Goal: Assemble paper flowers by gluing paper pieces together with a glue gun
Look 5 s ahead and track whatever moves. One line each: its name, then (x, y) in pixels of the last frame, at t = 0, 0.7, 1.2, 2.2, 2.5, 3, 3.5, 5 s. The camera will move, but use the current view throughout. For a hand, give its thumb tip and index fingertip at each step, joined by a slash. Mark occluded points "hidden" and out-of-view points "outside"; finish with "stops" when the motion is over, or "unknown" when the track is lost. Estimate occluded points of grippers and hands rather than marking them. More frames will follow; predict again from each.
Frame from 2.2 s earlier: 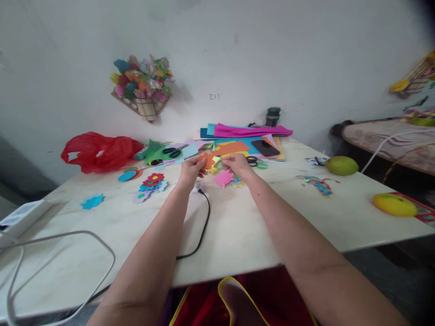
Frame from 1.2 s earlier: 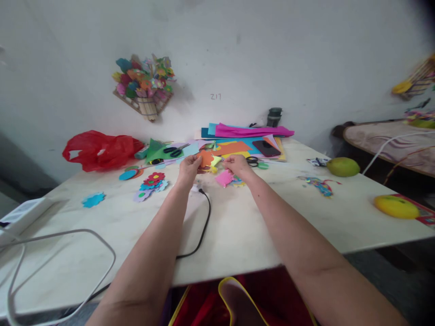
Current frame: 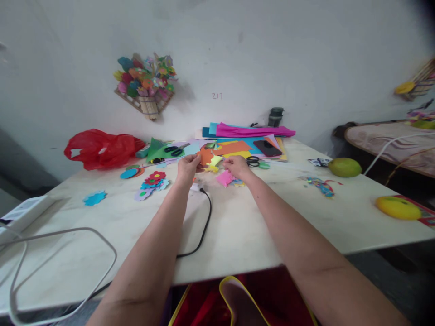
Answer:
orange paper flower: (206, 156) (205, 156) (205, 155) (201, 153) (194, 154) (184, 154) (180, 148) (196, 172)
white glue gun: (196, 186) (196, 186) (196, 186) (196, 186) (196, 186) (196, 186) (186, 184) (218, 163)
left hand: (204, 153)/(202, 159) (204, 152)/(202, 159) (204, 153)/(202, 159) (199, 150)/(198, 156) (191, 150)/(191, 155) (182, 155)/(183, 157) (176, 150)/(176, 153) (196, 172)/(194, 173)
right hand: (222, 164)/(223, 167) (227, 162)/(223, 162) (221, 165)/(223, 167) (213, 172)/(215, 171) (207, 179)/(212, 179) (211, 174)/(214, 177) (193, 192)/(190, 182) (212, 173)/(220, 177)

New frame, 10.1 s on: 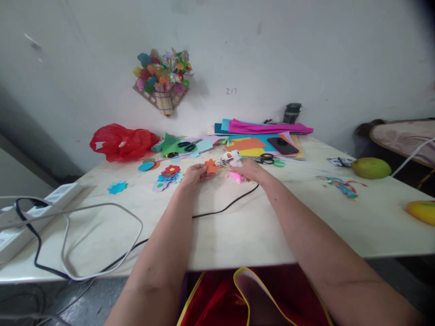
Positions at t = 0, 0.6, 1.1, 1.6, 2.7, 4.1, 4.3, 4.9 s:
orange paper flower: (211, 167) (211, 167) (211, 167) (212, 166) (212, 167) (197, 151) (202, 152) (209, 156)
white glue gun: (232, 158) (232, 159) (232, 159) (232, 159) (231, 159) (207, 182) stops
left hand: (209, 167)/(209, 167) (209, 167)/(208, 167) (208, 168)/(209, 167) (210, 167)/(209, 168) (211, 166)/(209, 168) (195, 151)/(192, 154) (200, 153)/(198, 155) (207, 156)/(204, 158)
right hand: (228, 169)/(234, 173) (228, 169)/(235, 173) (228, 169)/(235, 173) (228, 170)/(235, 173) (227, 170)/(233, 172) (220, 168)/(221, 170) (225, 172)/(225, 173) (228, 167)/(226, 167)

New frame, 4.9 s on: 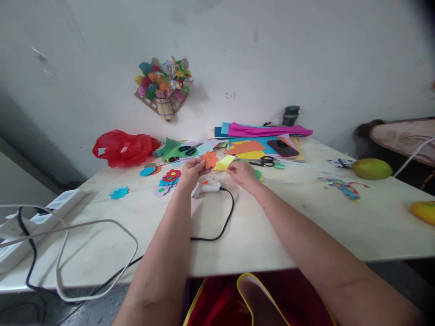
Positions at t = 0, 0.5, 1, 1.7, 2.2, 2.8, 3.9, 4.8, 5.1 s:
orange paper flower: (209, 160) (221, 164) (224, 164) (224, 163) (225, 163) stops
left hand: (208, 160)/(205, 163) (220, 164)/(217, 165) (224, 165)/(220, 166) (223, 164)/(220, 165) (224, 164)/(220, 163) (227, 164)/(221, 165) stops
right hand: (229, 170)/(227, 171) (228, 158)/(226, 159) (226, 161)/(222, 161) (229, 157)/(226, 159) (227, 158)/(226, 164) (226, 162)/(227, 163) (224, 163)/(228, 166) stops

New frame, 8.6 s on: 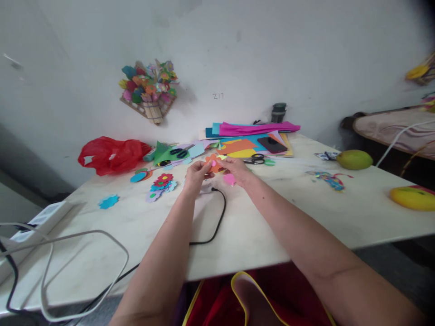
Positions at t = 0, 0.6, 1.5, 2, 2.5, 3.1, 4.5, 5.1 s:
left hand: (214, 161)/(208, 168) (215, 163)/(211, 169) (190, 154)/(192, 163) (167, 155)/(171, 165) (206, 159)/(207, 163) (210, 164)/(207, 172) (212, 167)/(208, 174) (211, 168)/(207, 174)
right hand: (216, 160)/(219, 166) (216, 161)/(218, 168) (217, 162)/(222, 168) (219, 162)/(224, 167) (216, 166)/(221, 170) (213, 166)/(218, 172) (210, 172)/(214, 172) (212, 168)/(216, 172)

